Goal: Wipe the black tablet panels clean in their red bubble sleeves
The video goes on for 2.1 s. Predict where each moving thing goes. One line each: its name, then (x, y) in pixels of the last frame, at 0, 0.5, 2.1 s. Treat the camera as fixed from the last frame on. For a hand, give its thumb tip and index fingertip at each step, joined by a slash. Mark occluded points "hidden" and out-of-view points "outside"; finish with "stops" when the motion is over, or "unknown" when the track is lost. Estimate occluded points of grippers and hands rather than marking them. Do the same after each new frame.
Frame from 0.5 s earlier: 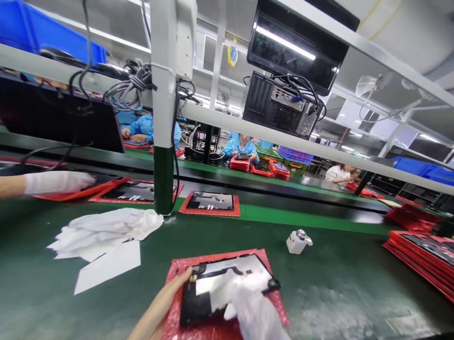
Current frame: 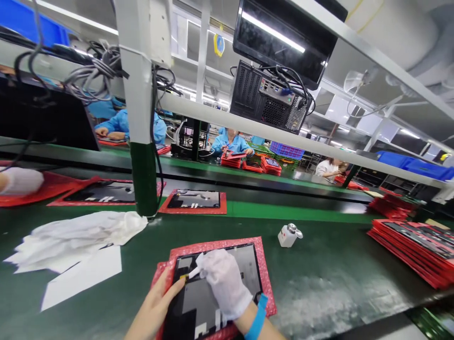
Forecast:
black tablet panel: (213, 291) (216, 290) (201, 305)
small white wiping cloth: (204, 263) (237, 291) (245, 290)
left hand: (185, 273)/(182, 260) (188, 271)/(183, 262) (168, 296)/(152, 316)
right hand: (211, 258)/(216, 250) (244, 294)/(239, 286) (239, 292)/(235, 286)

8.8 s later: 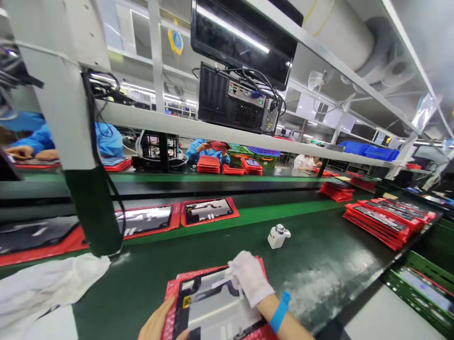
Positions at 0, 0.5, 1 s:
small white wiping cloth: (233, 274) (242, 278) (199, 323)
right hand: (230, 261)/(232, 268) (247, 271)/(243, 275) (210, 314)/(203, 321)

